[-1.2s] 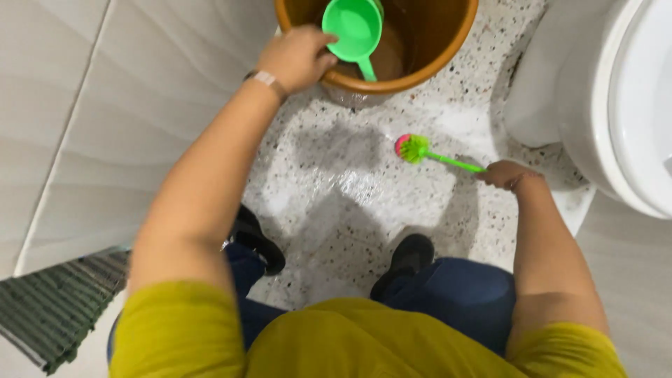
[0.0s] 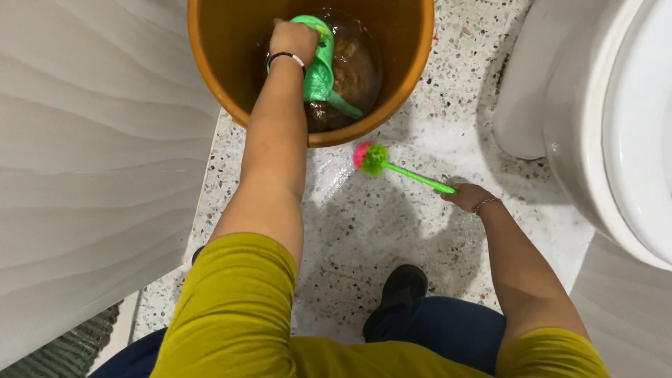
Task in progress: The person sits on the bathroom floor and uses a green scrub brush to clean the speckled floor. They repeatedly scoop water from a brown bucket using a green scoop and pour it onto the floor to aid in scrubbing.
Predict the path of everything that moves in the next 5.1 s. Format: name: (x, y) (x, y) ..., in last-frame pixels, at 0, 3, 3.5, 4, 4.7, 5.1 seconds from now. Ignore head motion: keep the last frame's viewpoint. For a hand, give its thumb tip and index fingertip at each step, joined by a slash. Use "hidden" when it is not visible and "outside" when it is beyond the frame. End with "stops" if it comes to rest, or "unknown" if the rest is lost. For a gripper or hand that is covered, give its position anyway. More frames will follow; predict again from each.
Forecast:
green plastic water scoop: (318, 65) (456, 87) (387, 96) (230, 237) (220, 248) (225, 253)
green scrub brush with pink tip: (399, 170) (493, 88) (454, 105) (388, 157) (333, 203) (321, 262)
right hand: (439, 197)/(446, 187) (483, 89)/(465, 104) (434, 133)/(412, 137) (379, 156)/(383, 171) (358, 231)/(369, 241) (351, 275)/(362, 270)

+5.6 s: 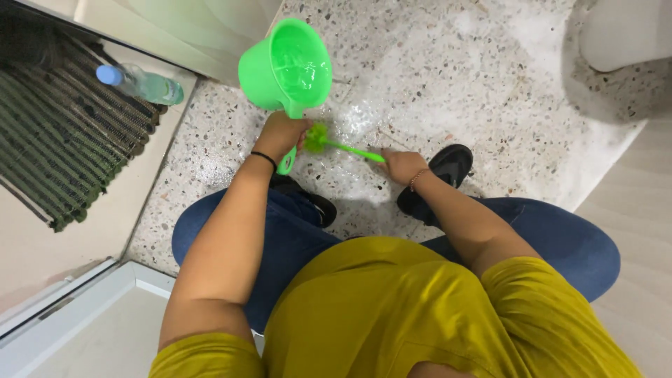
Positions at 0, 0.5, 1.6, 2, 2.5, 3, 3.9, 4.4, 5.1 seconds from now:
green plastic water scoop: (288, 73) (299, 60) (294, 61) (285, 78) (291, 65) (290, 67) (289, 52) (291, 54) (312, 51)
green scrub brush with pink tip: (342, 147) (349, 125) (357, 97) (426, 75) (354, 141) (319, 152) (354, 107) (384, 91) (394, 100)
left hand: (311, 122)/(305, 130) (316, 112)/(312, 118) (316, 111)/(311, 117) (315, 120)/(309, 131) (312, 108)/(308, 113) (309, 121)/(303, 133) (311, 116)/(306, 123) (312, 114)/(310, 119) (324, 109)/(319, 115)
right hand: (375, 168)/(381, 157) (379, 151)/(388, 147) (375, 140)/(383, 142) (434, 121)/(440, 127) (390, 156)/(397, 147) (358, 154)/(360, 143) (362, 115)/(366, 111) (398, 146)/(399, 145) (415, 136)/(425, 133)

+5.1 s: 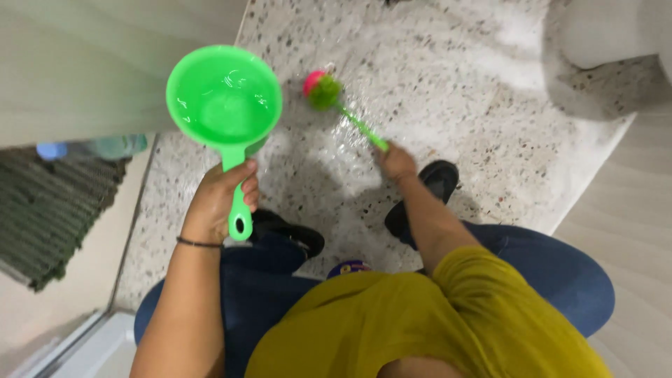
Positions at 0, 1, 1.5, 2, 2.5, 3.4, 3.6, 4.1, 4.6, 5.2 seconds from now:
green plastic water scoop: (226, 107) (203, 123) (208, 110) (210, 103) (206, 111) (207, 115) (206, 118) (211, 117) (206, 113) (212, 104)
green scrub brush with pink tip: (349, 116) (402, 73) (492, 84) (365, 95) (323, 114) (335, 162) (363, 93) (329, 104) (291, 153) (387, 80)
left hand: (252, 165)/(249, 171) (241, 147)/(241, 153) (244, 140)/(242, 146) (242, 143)/(241, 146) (240, 144)/(236, 148) stops
right hand: (376, 149)/(387, 143) (411, 120)/(415, 133) (465, 115)/(457, 124) (385, 138)/(395, 141) (360, 146)/(371, 149) (375, 165)/(382, 157) (389, 133)/(402, 134) (355, 130)/(373, 129) (320, 163)/(330, 151) (401, 121)/(412, 127)

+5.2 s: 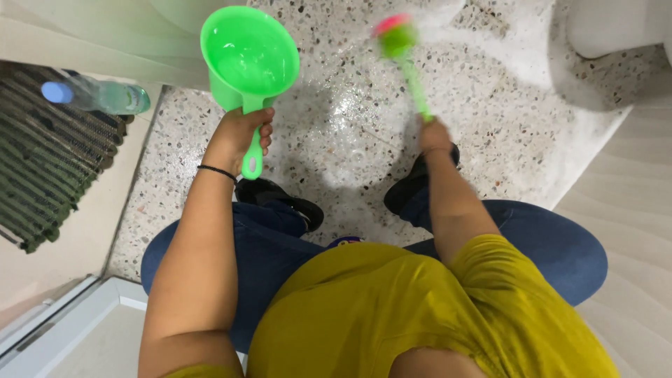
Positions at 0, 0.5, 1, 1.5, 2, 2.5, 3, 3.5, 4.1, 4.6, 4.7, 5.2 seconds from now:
green plastic water scoop: (250, 65) (266, 64) (323, 94) (362, 77) (370, 72) (369, 71) (368, 73) (368, 79) (367, 76) (331, 96) (329, 88) (284, 88)
green scrub brush with pink tip: (411, 73) (389, 56) (344, 35) (402, 50) (417, 49) (416, 49) (416, 51) (414, 56) (414, 51) (356, 43) (356, 36) (528, 98)
left hand: (273, 112)/(269, 117) (284, 115)/(280, 118) (330, 141)/(325, 144) (458, 230)/(445, 216) (455, 237)/(454, 234) (444, 254)/(449, 249) (440, 231)/(443, 223) (435, 217)/(429, 206) (436, 234)/(438, 218) (326, 137)/(326, 138) (325, 130)/(325, 132) (303, 125)/(302, 126)
right hand: (420, 115)/(429, 123) (388, 98)/(388, 115) (342, 93)/(342, 104) (379, 96)/(376, 98) (386, 92)/(385, 93) (386, 93)/(383, 94) (386, 94)/(383, 95) (385, 99)/(383, 101) (384, 98)/(381, 99) (351, 100)/(347, 101) (368, 87)/(362, 92) (490, 111)/(490, 111)

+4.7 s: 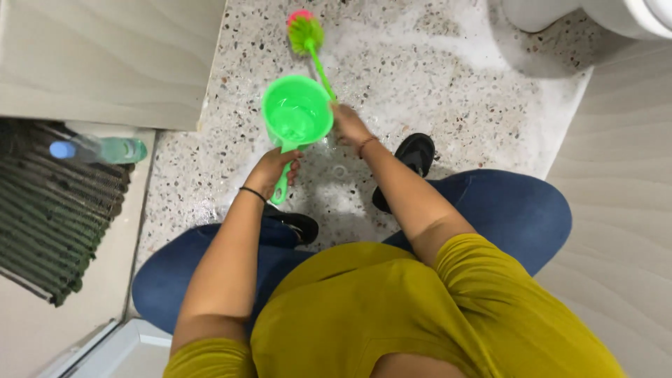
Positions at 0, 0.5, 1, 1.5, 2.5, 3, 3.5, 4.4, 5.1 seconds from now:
green plastic water scoop: (296, 116) (253, 124) (235, 130) (241, 125) (228, 108) (215, 105) (235, 95) (207, 102) (212, 93)
green scrub brush with pink tip: (317, 63) (498, 86) (346, 86) (347, 67) (355, 51) (431, 71) (465, 82) (346, 97) (293, 151)
left hand: (298, 154)/(300, 156) (276, 154)/(276, 155) (268, 159)/(266, 162) (263, 157)/(266, 157) (251, 151)/(257, 151) (235, 153)/(245, 152) (254, 141)/(260, 141) (238, 139)/(242, 140) (239, 139)/(247, 140)
right hand: (337, 106)/(333, 111) (464, 106)/(465, 105) (386, 116)/(394, 118) (381, 102)/(393, 101) (363, 97)/(372, 104) (410, 114)/(416, 123) (442, 122)/(448, 127) (373, 128)/(382, 124) (330, 141)/(330, 128)

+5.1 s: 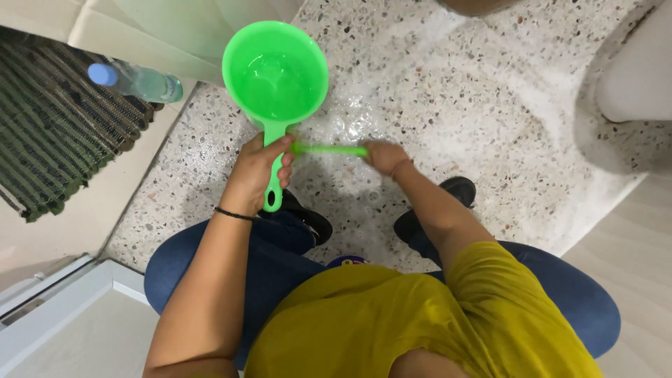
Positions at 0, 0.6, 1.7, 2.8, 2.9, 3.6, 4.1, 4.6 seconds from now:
green plastic water scoop: (275, 82) (279, 79) (293, 80) (282, 99) (281, 101) (286, 102) (280, 105) (280, 107)
green scrub brush with pink tip: (318, 149) (374, 98) (434, 85) (343, 158) (371, 143) (454, 133) (371, 134) (327, 167)
left hand: (287, 140)/(292, 141) (288, 136)/(292, 136) (302, 128)/(304, 129) (299, 129)/(298, 131) (300, 127)/(299, 130) (302, 125)/(302, 129) (296, 128)/(295, 132) (295, 129)/(296, 134)
right hand: (360, 153)/(363, 139) (400, 136)/(411, 135) (430, 132)/(438, 132) (387, 177)/(396, 174) (407, 172)/(416, 172) (445, 165)/(451, 174) (399, 168)/(409, 165) (363, 186)/(373, 181)

